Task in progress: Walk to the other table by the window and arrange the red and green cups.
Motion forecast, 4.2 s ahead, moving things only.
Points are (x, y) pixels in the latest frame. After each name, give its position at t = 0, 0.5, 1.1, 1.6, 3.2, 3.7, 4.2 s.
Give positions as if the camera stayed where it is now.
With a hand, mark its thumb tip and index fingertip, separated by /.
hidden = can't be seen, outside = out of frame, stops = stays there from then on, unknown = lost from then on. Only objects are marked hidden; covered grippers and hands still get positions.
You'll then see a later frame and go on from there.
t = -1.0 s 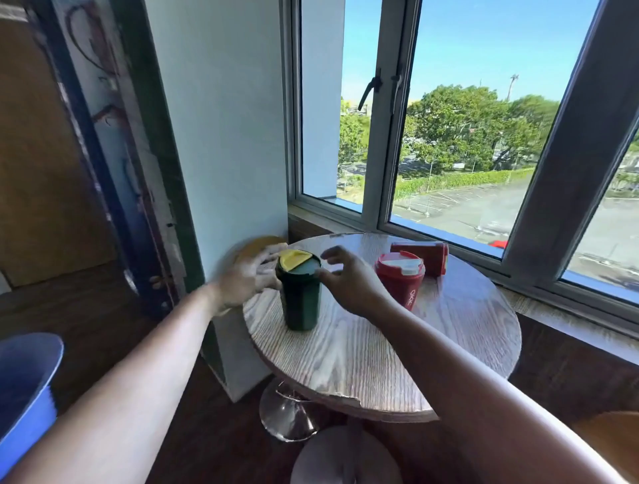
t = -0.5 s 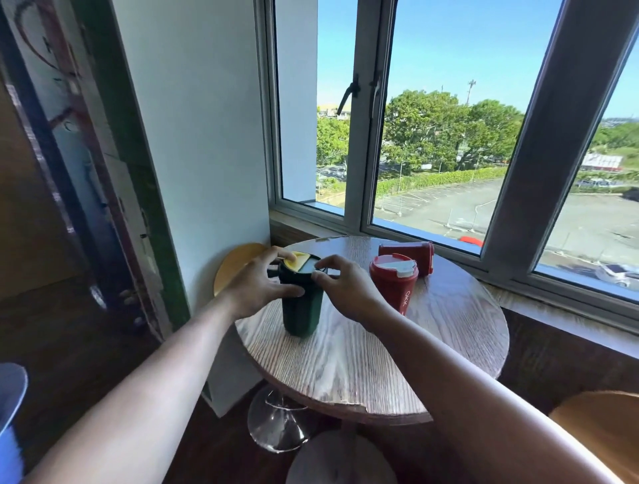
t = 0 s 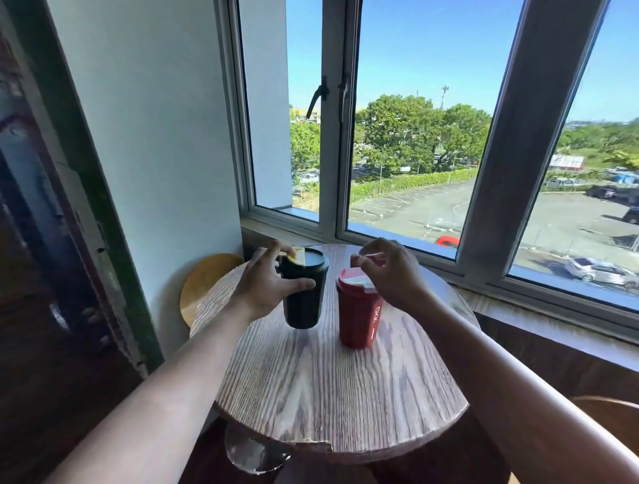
green cup with yellow lid flap: (304, 289) (317, 293) (316, 294) stops
red cup with grey-white lid flap: (379, 263) (379, 263) (379, 263) (379, 263) (361, 247) (353, 256) (352, 261)
left hand: (313, 282)/(295, 259) (331, 286)/(308, 265) (332, 287)/(306, 250) (372, 247)/(364, 225) (350, 236)/(346, 240) unknown
right hand: (360, 258)/(359, 254) (373, 268)/(369, 269) (374, 265)/(371, 266) (402, 243)/(400, 246) (379, 229)/(376, 232) (370, 252)/(368, 252) (368, 261)/(371, 258)

